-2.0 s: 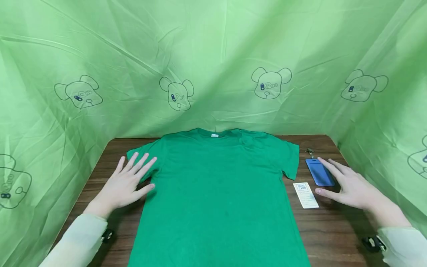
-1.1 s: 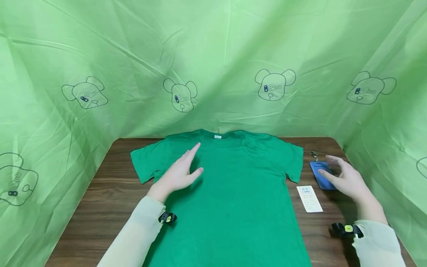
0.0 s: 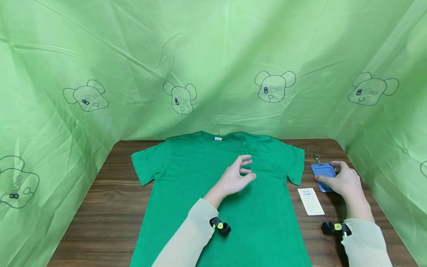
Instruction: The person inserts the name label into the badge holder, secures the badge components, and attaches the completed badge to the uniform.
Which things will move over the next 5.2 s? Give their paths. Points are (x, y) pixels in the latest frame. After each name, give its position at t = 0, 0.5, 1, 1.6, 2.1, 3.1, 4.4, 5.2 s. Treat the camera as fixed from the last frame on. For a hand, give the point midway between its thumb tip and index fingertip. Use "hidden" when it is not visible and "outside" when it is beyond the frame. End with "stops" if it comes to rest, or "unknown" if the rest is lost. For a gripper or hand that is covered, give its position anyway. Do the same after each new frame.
blue badge holder frame with clear window: (324, 177) (319, 175) (299, 163) (253, 167) (232, 169) (224, 175) (227, 182) (228, 177)
blue badge holder back plate: (324, 177) (319, 176) (299, 164) (253, 168) (232, 169) (224, 177) (227, 183) (228, 177)
metal badge clip with clear strap: (316, 158) (319, 160) hidden hidden hidden (226, 156) (232, 152) (234, 152)
left hand: (253, 165) (258, 169) (256, 163) (236, 156) (223, 156) (219, 162) (226, 169) (226, 166)
right hand: (328, 170) (328, 165) (307, 151) (259, 155) (238, 157) (228, 157) (231, 154) (234, 152)

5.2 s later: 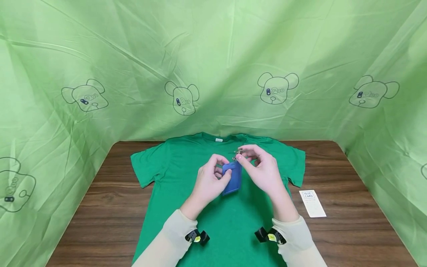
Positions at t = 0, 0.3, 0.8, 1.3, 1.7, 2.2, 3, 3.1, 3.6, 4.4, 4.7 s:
blue badge holder frame with clear window: (232, 179) (232, 177) (229, 172) (228, 176) (229, 175) (228, 171) (223, 164) (222, 163) (224, 164) stops
blue badge holder back plate: (232, 179) (232, 178) (229, 172) (228, 176) (229, 175) (228, 171) (223, 164) (222, 163) (224, 164) stops
left hand: (229, 168) (228, 168) (227, 163) (227, 161) (227, 162) (224, 161) (217, 158) (216, 157) (216, 157) (217, 159) (222, 161)
right hand: (237, 154) (236, 154) (235, 155) (233, 156) (230, 157) (230, 156) (231, 154) (231, 155) (234, 157) stops

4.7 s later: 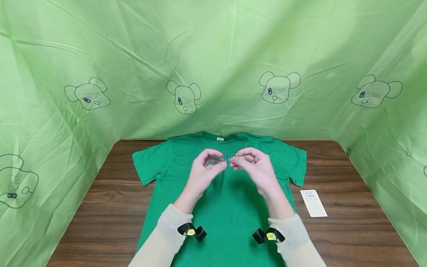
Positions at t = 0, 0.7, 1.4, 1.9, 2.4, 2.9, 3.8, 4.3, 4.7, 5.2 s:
metal badge clip with clear strap: (235, 157) (241, 156) (251, 153) (263, 151) (296, 151) (317, 162) hidden hidden (314, 172) (314, 172)
left hand: (223, 160) (230, 165) (226, 161) (219, 159) (220, 160) (220, 159) (219, 159) (222, 160) (223, 159) (227, 162)
right hand: (234, 158) (238, 155) (248, 151) (261, 150) (295, 152) (317, 164) (312, 157) (285, 146) (253, 153) (236, 160)

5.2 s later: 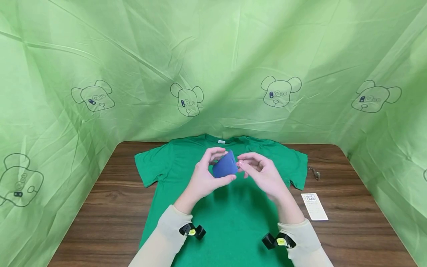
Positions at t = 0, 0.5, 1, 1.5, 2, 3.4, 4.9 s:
blue badge holder frame with clear window: (225, 165) (227, 168) (230, 161) (233, 159) (232, 161) stops
blue badge holder back plate: (225, 165) (227, 168) (230, 161) (233, 159) (233, 161) (236, 161) (242, 159)
left hand: (229, 163) (233, 168) (218, 155) (218, 156) (219, 159) (217, 159) (214, 156)
right hand: (238, 161) (236, 166) (243, 161) (246, 159) (247, 160) (247, 160) (252, 159)

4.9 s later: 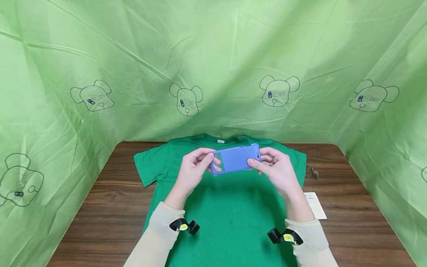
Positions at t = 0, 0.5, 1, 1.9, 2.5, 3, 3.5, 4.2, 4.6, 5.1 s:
blue badge holder frame with clear window: (228, 160) (228, 159) (226, 158) (224, 157) stops
blue badge holder back plate: (241, 158) (247, 155) (254, 152) (261, 152) (269, 152) (281, 159) (314, 162) (335, 180) (335, 187) (336, 191)
left hand: (213, 155) (213, 154) (211, 153) (208, 151) stops
right hand: (250, 158) (256, 156) (263, 152) (269, 152) (275, 146) (290, 144) (320, 151) (337, 170) (337, 178) (339, 182)

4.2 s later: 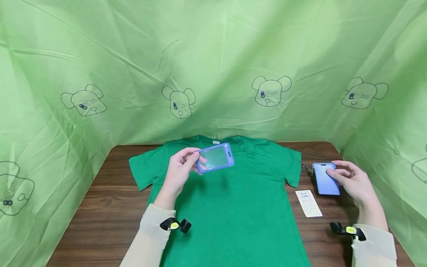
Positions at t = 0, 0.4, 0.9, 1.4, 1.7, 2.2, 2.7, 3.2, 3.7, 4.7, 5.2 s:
blue badge holder back plate: (326, 179) (325, 186) (327, 190) (323, 192) stops
white printed name label card: (309, 203) (309, 203) (309, 203) (309, 203) (309, 203) (309, 203) (309, 203) (306, 204) (306, 203) (299, 187) (278, 160)
right hand: (330, 168) (331, 176) (333, 180) (328, 178) (324, 174) (311, 183) (309, 200) (308, 203) (307, 202) (297, 184) (278, 161)

